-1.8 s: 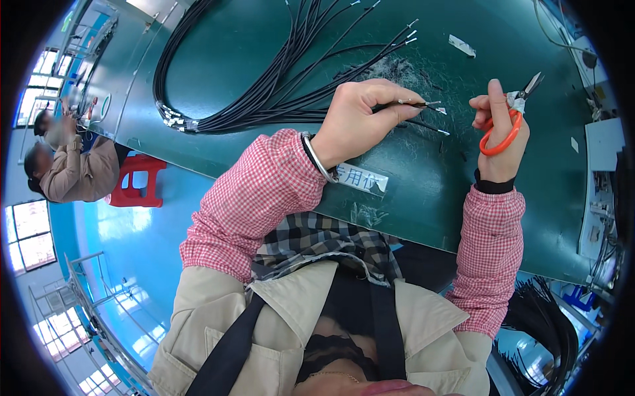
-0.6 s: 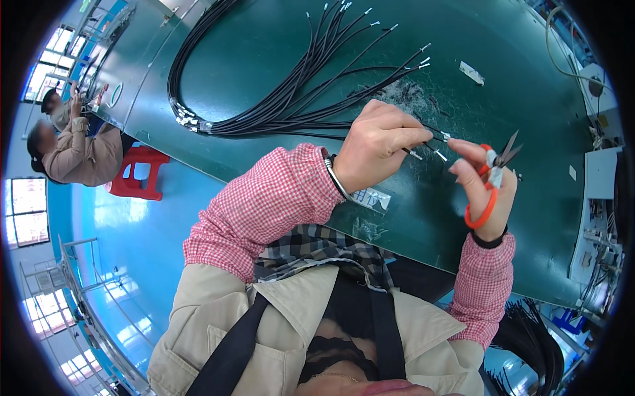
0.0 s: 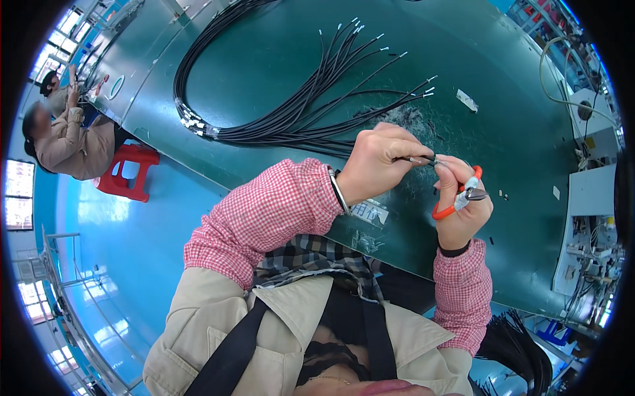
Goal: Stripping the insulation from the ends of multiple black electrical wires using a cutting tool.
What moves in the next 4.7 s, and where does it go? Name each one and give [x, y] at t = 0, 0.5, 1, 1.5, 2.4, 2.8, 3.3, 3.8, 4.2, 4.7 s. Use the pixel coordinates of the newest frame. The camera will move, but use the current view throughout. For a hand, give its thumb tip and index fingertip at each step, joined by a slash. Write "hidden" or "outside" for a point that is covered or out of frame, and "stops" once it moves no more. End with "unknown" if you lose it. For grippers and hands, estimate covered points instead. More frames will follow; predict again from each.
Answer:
orange-handled scissors: [465, 195] [458, 186] [429, 184] [428, 180] [429, 178] [509, 184] [515, 180] [510, 174] stops
black wire bundle with stripped ends: [260, 127] [260, 127] [260, 127] [260, 127] [260, 127] [260, 127] [251, 121] [258, 113] [240, 68] [234, 92]
left hand: [415, 160]/[427, 155] [416, 149]/[421, 138] [411, 147]/[417, 134] [411, 148]/[418, 137] [412, 151]/[418, 140] [415, 176]/[431, 139] [282, 136]/[299, 89] [279, 113]/[289, 86] [264, 60]/[255, 49] [250, 106]/[242, 83]
right hand: [437, 171]/[444, 161] [435, 177]/[416, 189] [413, 171]/[386, 205] [414, 167]/[390, 206] [409, 169]/[396, 207] [509, 159]/[484, 172] [516, 160]/[502, 162] [511, 159]/[499, 160] stops

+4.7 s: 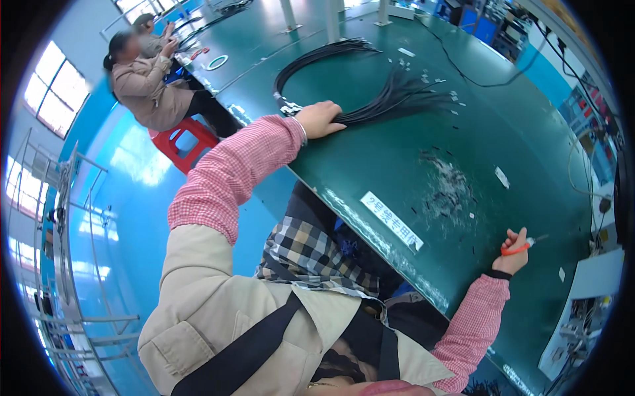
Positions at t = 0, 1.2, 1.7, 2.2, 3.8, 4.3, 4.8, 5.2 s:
orange-handled scissors: [524, 245] [532, 265] outside hidden hidden hidden hidden [508, 373]
black wire bundle with stripped ends: [332, 114] [253, 66] stops
left hand: [340, 131]/[339, 110] [275, 74]/[271, 61] [322, 116]/[323, 99] [419, 239]/[445, 233] [387, 315]/[403, 316] unknown
right hand: [525, 231]/[515, 232] [535, 248]/[525, 250] [440, 281]/[445, 277] unknown

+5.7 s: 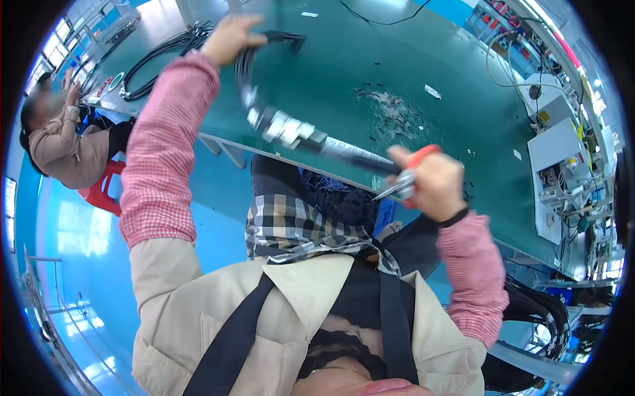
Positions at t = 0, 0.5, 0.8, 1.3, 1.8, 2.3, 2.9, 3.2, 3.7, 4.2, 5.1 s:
orange-handled scissors: [409, 175] [355, 158] [373, 155] [462, 179] [454, 175] [458, 167] [439, 129] [437, 124] [438, 122] [433, 125] [445, 122]
taped black wire bundle: [290, 131] [244, 125] [250, 107] [251, 113] stops
left hand: [248, 38]/[262, 31] [289, 157]/[301, 133] [273, 133]/[287, 111] [338, 151]/[342, 137] [394, 163]/[392, 159] [402, 153]/[402, 152] [404, 136]/[404, 139] [406, 131]/[406, 133] [406, 132]/[406, 133] [407, 132]/[407, 135] [401, 115]/[403, 116]
right hand: [403, 174]/[398, 152] [355, 164]/[354, 146] [375, 158]/[376, 140] [451, 168]/[451, 167] [441, 165]/[439, 163] [445, 160]/[441, 157] [421, 126]/[416, 124] [421, 119]/[415, 118] [428, 117]/[422, 117] [416, 121]/[413, 124] [429, 116]/[424, 125]

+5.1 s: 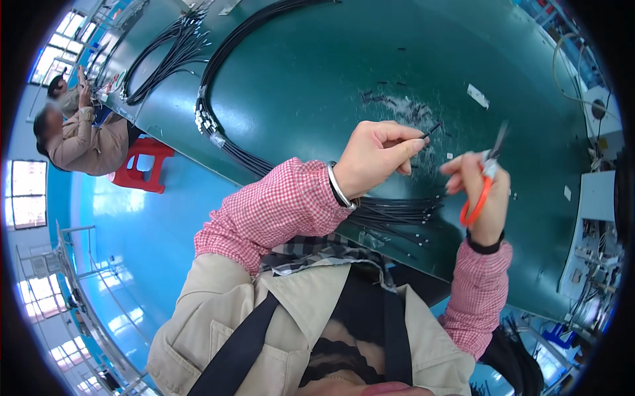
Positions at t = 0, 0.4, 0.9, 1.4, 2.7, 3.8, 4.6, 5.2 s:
orange-handled scissors: [488, 171] [448, 175] [444, 175] [441, 175] [470, 151] [475, 152] [483, 154] [478, 146]
left hand: [422, 148]/[427, 147] [419, 137]/[425, 128] [419, 143]/[425, 136] [419, 144]/[426, 139] [426, 147]/[430, 146] [432, 141]/[428, 127] [447, 125]/[440, 129] [447, 128]/[437, 134]
right hand: [466, 157]/[457, 165] [427, 168]/[426, 190] [421, 170]/[422, 191] [419, 168]/[423, 191] [462, 139]/[460, 129] [445, 139]/[434, 135] [457, 135]/[448, 140] [463, 134]/[451, 131]

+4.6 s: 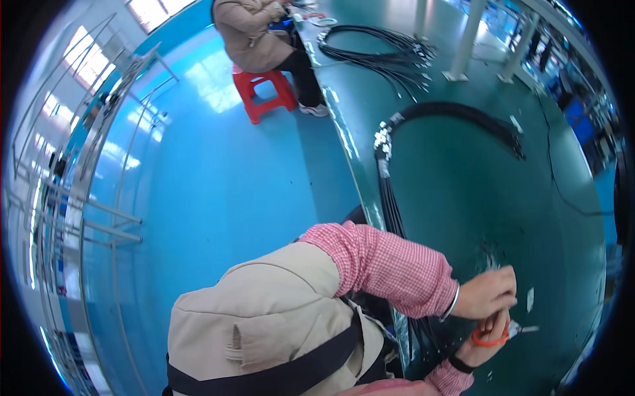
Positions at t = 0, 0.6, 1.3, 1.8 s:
left hand: [506, 300]/[501, 299] [504, 302]/[496, 300] [502, 295]/[496, 294] [493, 308]/[491, 310]
right hand: [503, 309]/[496, 308] [502, 310]/[498, 302] [505, 312]/[505, 300] [507, 312]/[505, 293]

